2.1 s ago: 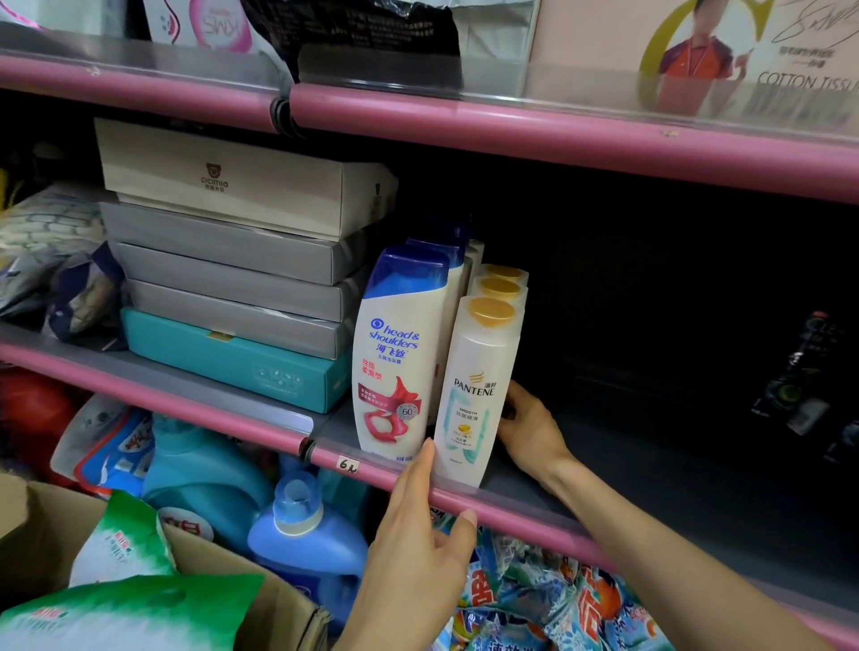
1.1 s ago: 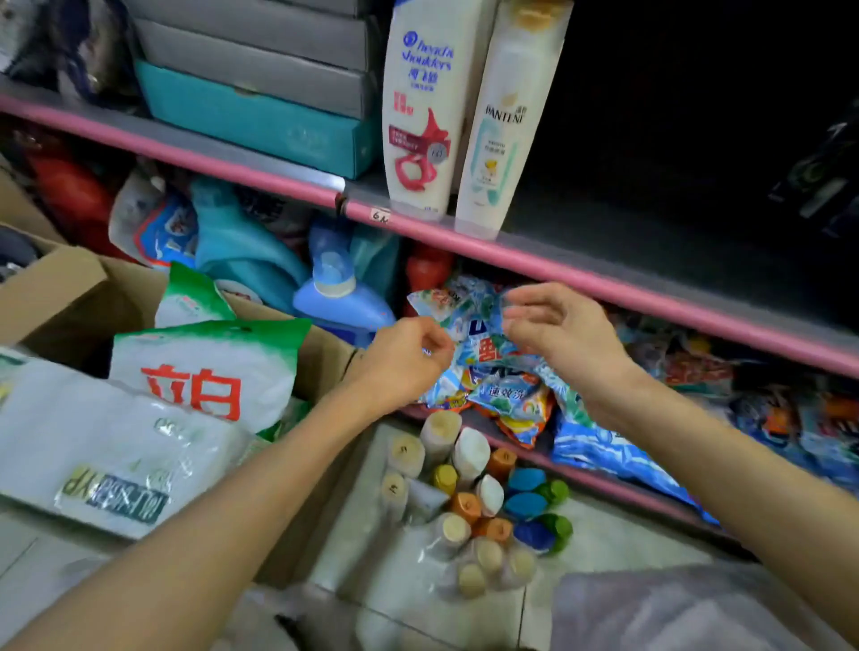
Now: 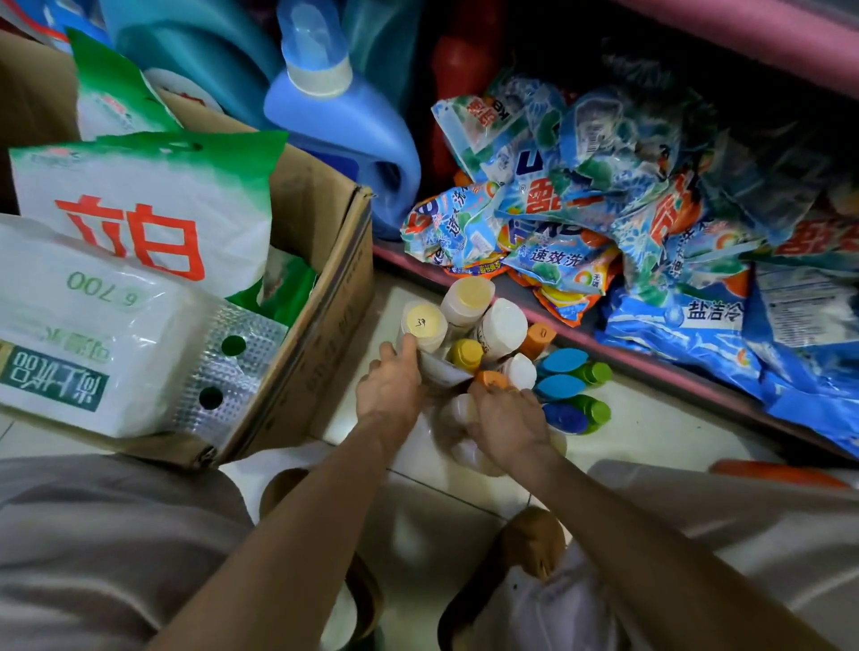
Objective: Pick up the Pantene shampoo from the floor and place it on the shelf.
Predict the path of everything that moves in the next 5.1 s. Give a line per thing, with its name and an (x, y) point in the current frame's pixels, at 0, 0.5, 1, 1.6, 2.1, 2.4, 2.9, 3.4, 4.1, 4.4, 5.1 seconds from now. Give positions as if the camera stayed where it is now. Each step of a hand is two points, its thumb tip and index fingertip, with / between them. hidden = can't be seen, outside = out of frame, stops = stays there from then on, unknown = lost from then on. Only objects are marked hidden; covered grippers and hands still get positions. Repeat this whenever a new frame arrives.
white Pantene bottle with yellow label: hidden (388, 418) (489, 479) hidden hidden hidden hidden hidden outside hidden hidden
white Pantene bottle with teal label: (460, 411) (459, 418) (719, 295) outside outside stops
left hand: (417, 376)/(408, 343) (385, 393)/(360, 386) (441, 265)/(398, 263) outside/(474, 25) unknown
right hand: (473, 418)/(471, 384) (468, 409)/(482, 381) outside outside (602, 324)/(659, 244) (504, 370)/(529, 288) (522, 353)/(532, 277) outside outside outside outside

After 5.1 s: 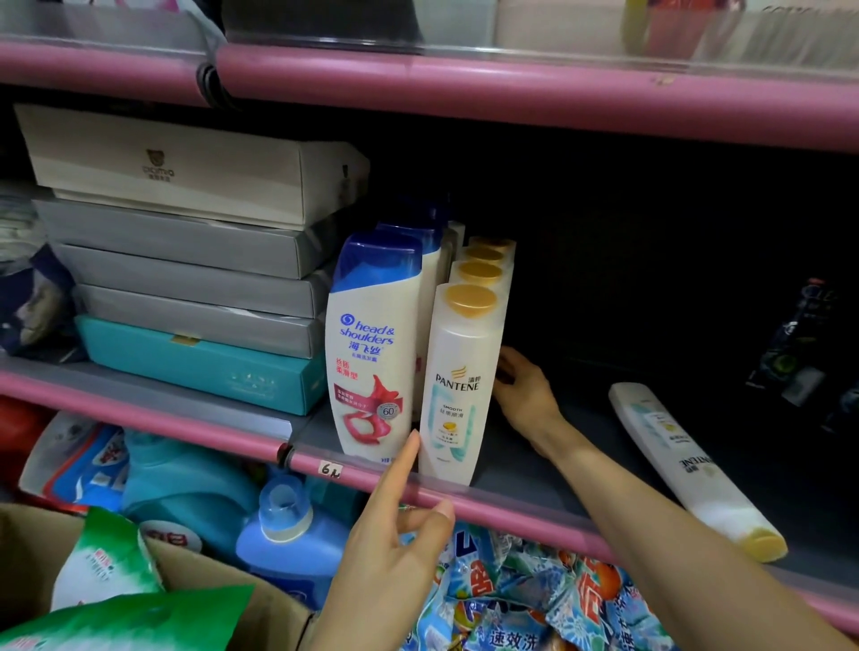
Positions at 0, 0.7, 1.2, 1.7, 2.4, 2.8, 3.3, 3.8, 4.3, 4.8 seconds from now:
white Pantene bottle with yellow label: (499, 262) (492, 246) stops
white Pantene bottle with teal label: (693, 467) (713, 512) (709, 462) outside outside outside outside (647, 418) (591, 387) (589, 343)
left hand: (448, 507)/(424, 432) (438, 477)/(430, 433) (447, 549)/(449, 493) outside/(484, 614) outside outside outside/(620, 646) (524, 531)/(517, 520) (474, 467)/(415, 427) (477, 463)/(416, 434)
right hand: (475, 374)/(480, 348) (574, 428)/(592, 367) (680, 445)/(667, 422) outside (544, 495)/(453, 550) (533, 504)/(479, 526) (536, 635)/(512, 594) (626, 399)/(618, 398) (557, 407)/(574, 379) (557, 394)/(571, 369)

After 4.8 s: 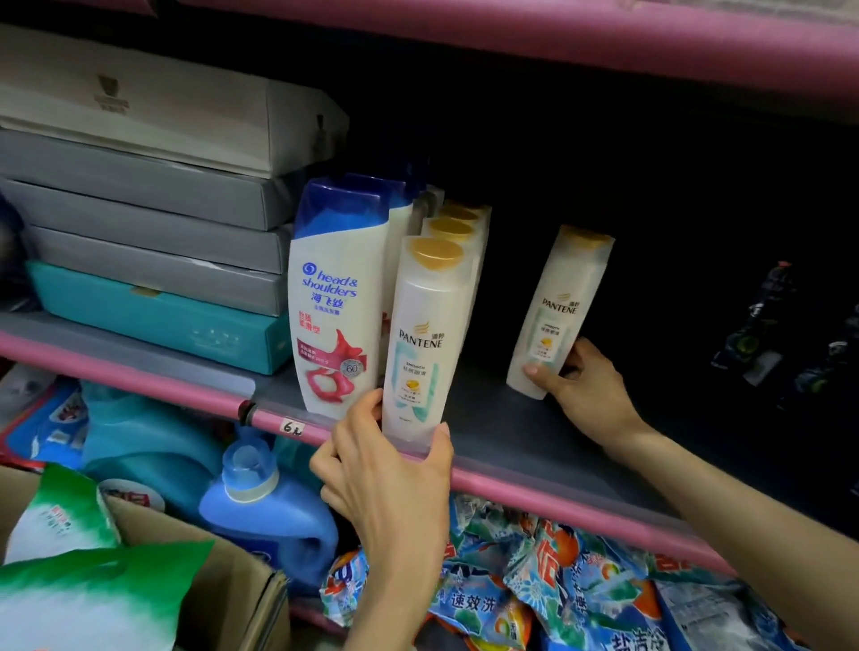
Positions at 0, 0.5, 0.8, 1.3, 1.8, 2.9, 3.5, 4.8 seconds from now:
white Pantene bottle with teal label: (560, 313) (501, 265) (489, 211) (486, 207) (485, 201) hidden hidden hidden
white Pantene bottle with yellow label: hidden hidden hidden hidden hidden outside outside (733, 463)
left hand: (439, 423)/(380, 393) (447, 434)/(386, 397) (453, 438)/(393, 401) (451, 429)/(392, 397) (444, 425)/(386, 393) outside outside outside
right hand: (525, 363)/(541, 340) (468, 321)/(484, 297) (452, 315)/(467, 289) (454, 319)/(465, 293) (466, 329)/(482, 301) outside outside outside/(845, 526)

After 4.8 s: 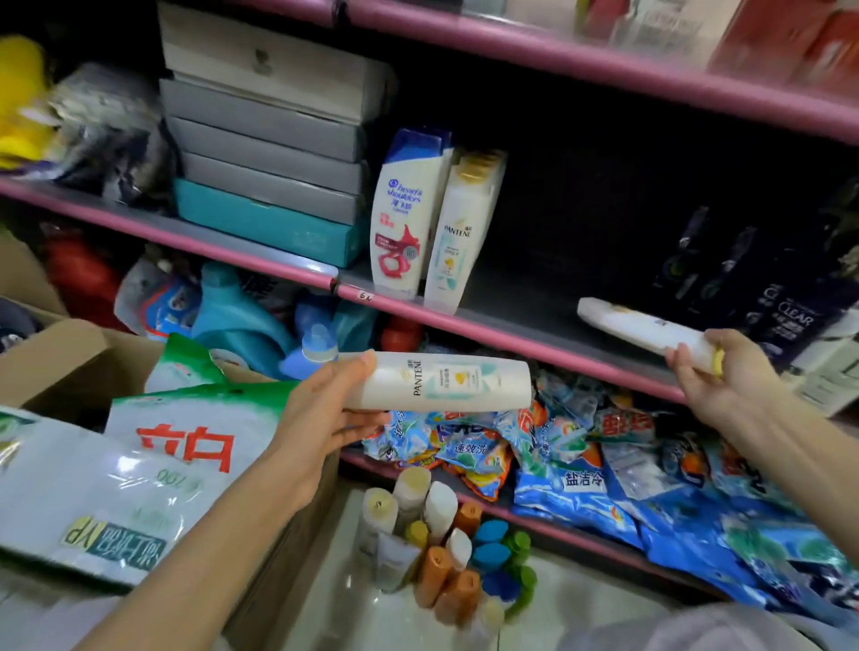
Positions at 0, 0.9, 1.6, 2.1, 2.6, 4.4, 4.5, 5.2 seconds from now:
white Pantene bottle with teal label: (436, 383) (391, 438) (414, 403) (559, 245) (530, 224) (501, 157) (499, 154) hidden
white Pantene bottle with yellow label: (650, 334) (629, 327) stops
left hand: (369, 357)/(377, 364) (405, 362)/(382, 317) (427, 334)/(389, 290) (466, 291)/(434, 259) (454, 296)/(426, 260) (448, 308)/(430, 265) (447, 300)/(437, 263) (468, 312)/(464, 290)
right hand: (698, 330)/(687, 339) (353, 471)/(379, 428) (409, 456)/(421, 422) (526, 279)/(542, 264) (505, 251)/(520, 246) (485, 238)/(486, 242) (494, 240)/(503, 237) (601, 341)/(619, 301)

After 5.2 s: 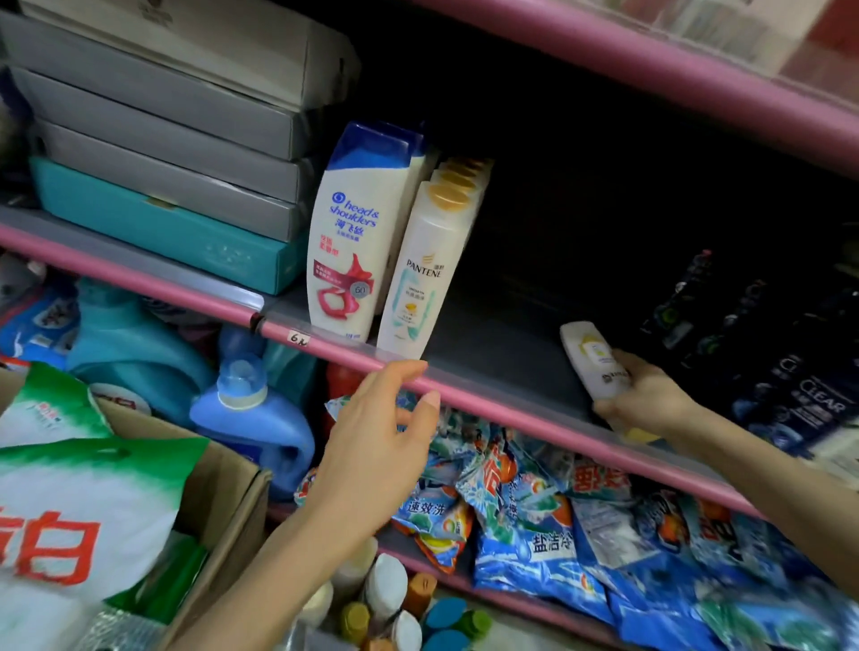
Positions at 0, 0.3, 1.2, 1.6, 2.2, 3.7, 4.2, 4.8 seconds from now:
white Pantene bottle with yellow label: (604, 376) (602, 354) (485, 441) (489, 444) (512, 389) (491, 296) (493, 297) (477, 329)
left hand: (434, 389)/(430, 353) (455, 447)/(453, 393) (438, 567)/(408, 505) (430, 549)/(396, 502) (479, 493)/(438, 448) (467, 399)/(435, 330) (459, 400)/(439, 336) (390, 526)/(401, 522)
right hand: (592, 408)/(611, 356) (613, 348)/(594, 349) (578, 376)/(490, 387) (551, 382)/(478, 406) (430, 441)/(436, 413) (451, 366)/(455, 336) (454, 367)/(457, 338) (407, 529)/(414, 499)

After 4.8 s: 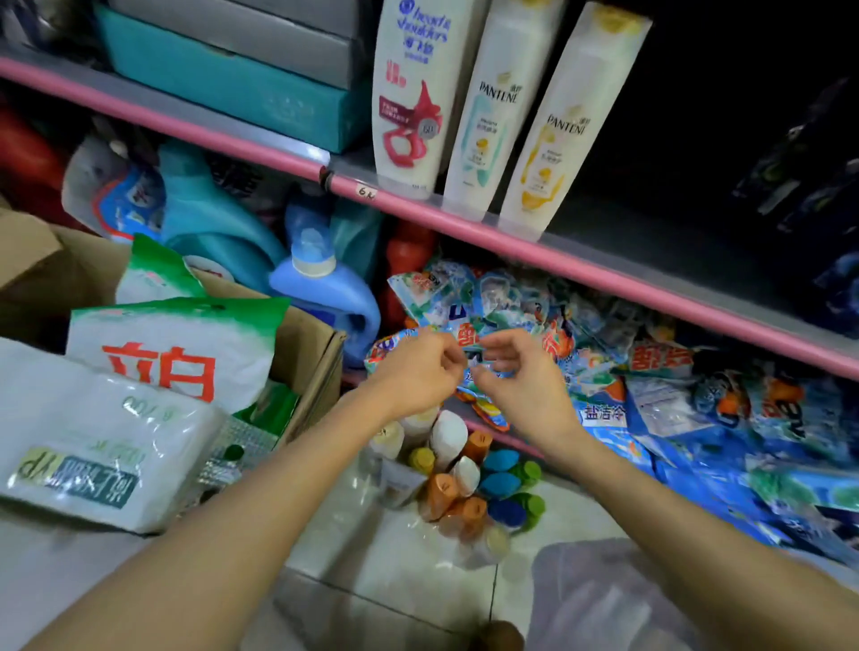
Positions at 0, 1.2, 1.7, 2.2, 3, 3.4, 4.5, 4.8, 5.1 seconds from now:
white Pantene bottle with yellow label: (487, 546) (471, 564) (533, 586) (448, 398) (399, 312) (440, 373) outside outside outside
white Pantene tube with gold cap: (399, 483) (399, 483) (399, 483) (399, 483) (416, 509) (681, 338) outside stops
left hand: (457, 366)/(466, 365) (427, 523)/(433, 483) (505, 567)/(491, 511) (478, 351)/(443, 327) (444, 296)/(414, 281) (469, 322)/(441, 315) (740, 347)/(654, 318) (739, 358)/(680, 316) (725, 352)/(668, 312)
right hand: (472, 367)/(478, 344) (465, 540)/(476, 518) (529, 560)/(507, 499) (464, 457)/(464, 436) (439, 481)/(452, 498) (778, 367)/(758, 366) (727, 227)/(658, 246) (767, 207)/(671, 256) (760, 206)/(716, 217)

